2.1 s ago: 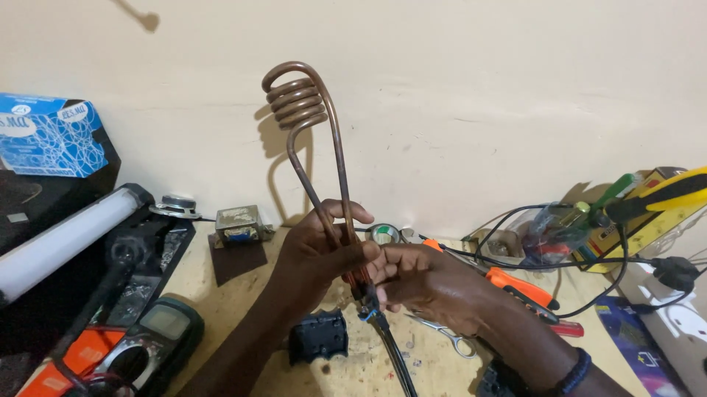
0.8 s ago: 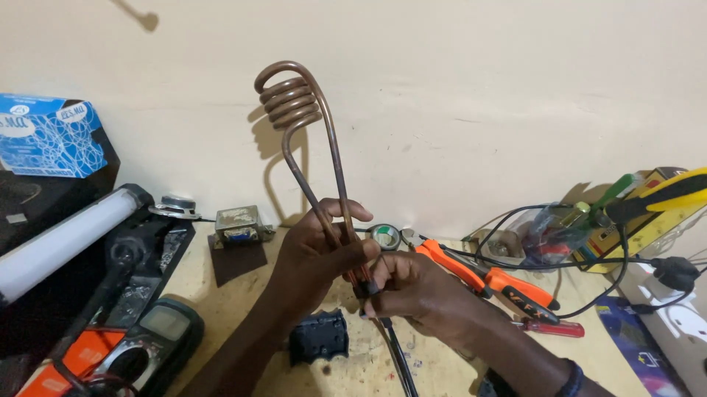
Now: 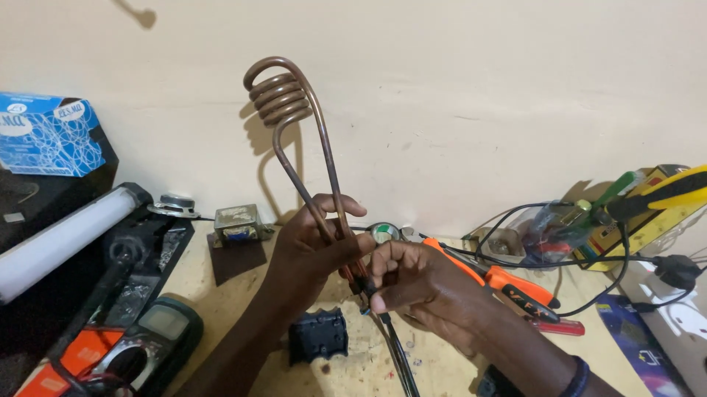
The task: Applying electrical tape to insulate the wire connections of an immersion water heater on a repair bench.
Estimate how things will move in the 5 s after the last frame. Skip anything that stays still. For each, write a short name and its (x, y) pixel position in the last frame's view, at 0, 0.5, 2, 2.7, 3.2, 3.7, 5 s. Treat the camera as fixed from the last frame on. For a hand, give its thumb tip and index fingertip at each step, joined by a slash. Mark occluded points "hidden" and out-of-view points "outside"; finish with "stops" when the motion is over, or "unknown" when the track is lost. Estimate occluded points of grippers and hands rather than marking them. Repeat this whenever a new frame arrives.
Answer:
copper coil immersion heater: (309, 172) (317, 173) (319, 173) (315, 167) (306, 168) (288, 178) (283, 175)
left hand: (369, 240)/(360, 217) (377, 249)/(371, 225) (370, 234)/(362, 215) (366, 227)/(358, 203) (362, 225)/(355, 204) (355, 221)/(344, 207) (358, 220)/(343, 200)
right hand: (368, 306)/(377, 278) (355, 296)/(364, 285) (386, 277)/(387, 270) (406, 248)/(396, 253) (377, 283)/(377, 281) (373, 280)/(382, 284) (391, 248)/(380, 245)

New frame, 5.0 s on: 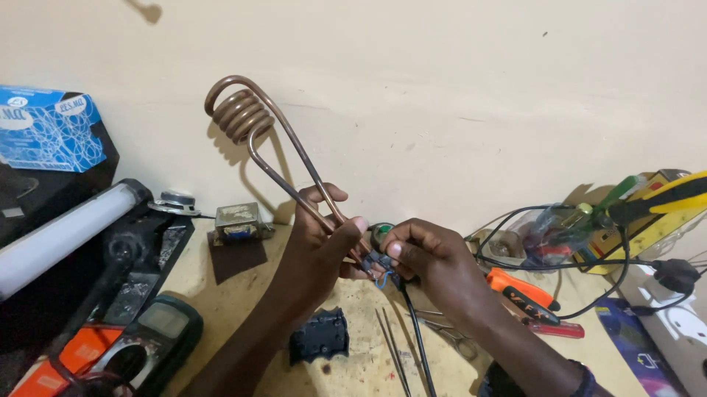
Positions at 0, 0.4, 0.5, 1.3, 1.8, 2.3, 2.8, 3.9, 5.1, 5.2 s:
copper coil immersion heater: (287, 173) (273, 165) (270, 167) (270, 165) (269, 168) (268, 166) (269, 166) (273, 166) (275, 178) (274, 180)
small silver scissors: (444, 331) (444, 331) (444, 331) (431, 288) (425, 265) (428, 257) (413, 280) (423, 305) (421, 341) (421, 341)
left hand: (363, 220)/(347, 199) (345, 210)/(331, 190) (340, 209)/(328, 192) (340, 210)/(326, 190) (339, 211)/(326, 190) (338, 209)/(326, 188) (338, 210)/(326, 188) (343, 211)/(331, 190) stops
right hand: (394, 249)/(383, 245) (450, 305)/(460, 310) (449, 331)/(453, 322) (433, 333)/(426, 320) (426, 278)/(412, 257) (436, 285)/(410, 246) (429, 300)/(405, 267) (452, 315)/(428, 311) (382, 254)/(375, 256) (375, 255)/(379, 257)

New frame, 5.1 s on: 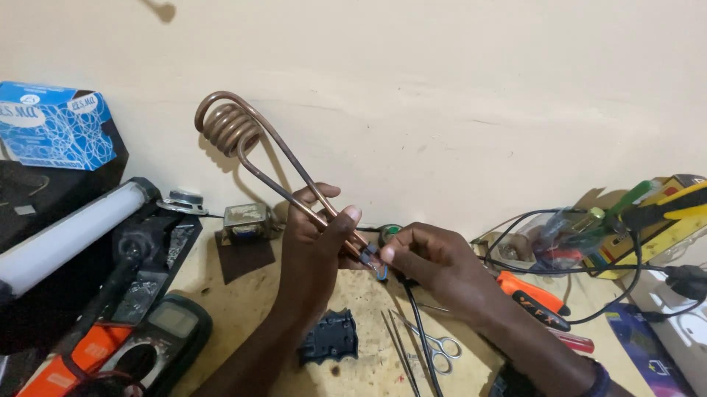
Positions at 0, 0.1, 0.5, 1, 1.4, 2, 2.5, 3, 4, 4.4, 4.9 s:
copper coil immersion heater: (283, 179) (282, 181) (285, 177) (281, 187) (280, 177) (270, 177) (267, 179) (268, 180) (264, 175) stops
black soldering iron: (106, 297) (106, 297) (106, 297) (78, 297) (441, 271) (411, 299) stops
left hand: (352, 209)/(334, 193) (354, 211)/(336, 195) (362, 227)/(348, 203) (349, 218)/(337, 204) (349, 213)/(339, 199) (346, 216)/(334, 199) (344, 213)/(330, 199) stops
right hand: (390, 256)/(383, 258) (383, 258)/(386, 259) (303, 271)/(265, 271) (27, 365)/(68, 334) (444, 296)/(444, 277) (408, 326)/(408, 303) (398, 333)/(402, 311) (405, 337)/(405, 310) (415, 326)/(416, 307) (409, 338)/(410, 315) (412, 338)/(412, 316)

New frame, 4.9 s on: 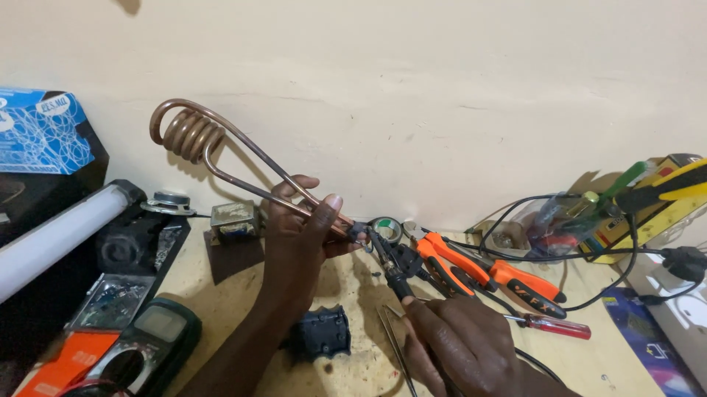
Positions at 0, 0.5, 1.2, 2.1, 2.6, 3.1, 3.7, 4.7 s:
black soldering iron: (403, 292) (406, 292) (400, 294) (405, 293) (407, 293) (409, 293) (410, 294) (420, 290)
right hand: (405, 330)/(404, 308) (405, 326)/(408, 306) (399, 333)/(402, 313) (407, 334)/(406, 308) (408, 328)/(408, 310) (408, 326)/(413, 307) (409, 320)/(415, 308) (421, 315)/(415, 295)

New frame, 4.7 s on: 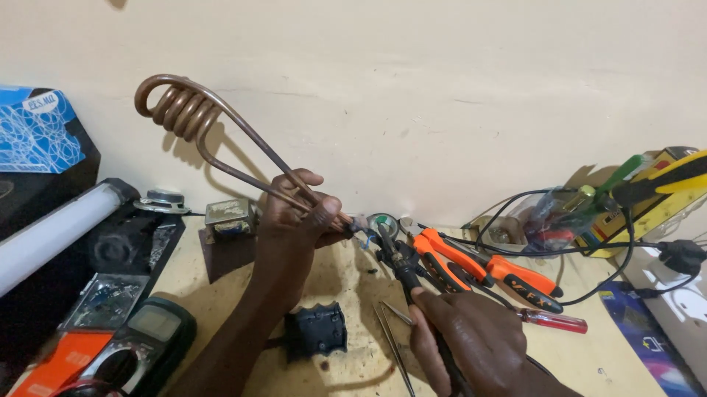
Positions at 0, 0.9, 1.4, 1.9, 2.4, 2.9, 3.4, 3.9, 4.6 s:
copper coil immersion heater: (242, 153) (245, 161) (251, 169) (255, 173) (250, 174) (250, 171) (242, 167) (235, 176) (235, 179)
left hand: (332, 204)/(319, 184) (337, 204)/(323, 194) (345, 208)/(319, 191) (346, 206)/(323, 199) (348, 208)/(323, 201) (349, 210)/(321, 197) (354, 217)/(327, 199) (353, 220)/(337, 220) (354, 223)/(333, 214)
right hand: (415, 314)/(409, 294) (399, 323)/(402, 303) (395, 324)/(406, 308) (394, 323)/(405, 309) (398, 318)/(407, 309) (401, 309)/(404, 292) (412, 304)/(412, 290) stops

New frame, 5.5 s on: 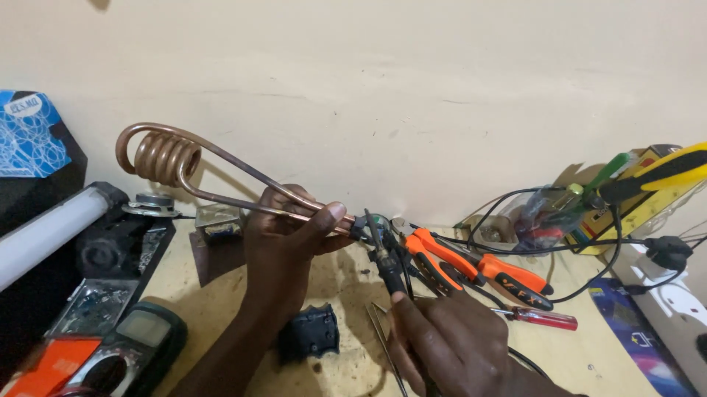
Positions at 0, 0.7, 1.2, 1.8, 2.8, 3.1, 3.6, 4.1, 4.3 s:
copper coil immersion heater: (232, 182) (269, 181) (261, 185) (247, 173) (244, 174) (247, 175) (241, 173) stops
black soldering iron: (395, 289) (151, 350) outside (70, 301) stops
left hand: (338, 210)/(317, 211) (353, 206)/(337, 203) (348, 206)/(331, 208) (325, 204)/(323, 206) (335, 196)/(313, 191) (340, 199)/(317, 193) (335, 195)/(313, 190) (339, 199)/(316, 192) (342, 200)/(319, 191)
right hand: (393, 333)/(399, 301) (141, 361)/(125, 330) (14, 321)/(50, 333) (288, 220)/(279, 221) (396, 216)/(390, 204) (366, 226)/(367, 219) (384, 212)/(372, 203) (372, 236)/(369, 208) (392, 213)/(378, 199)

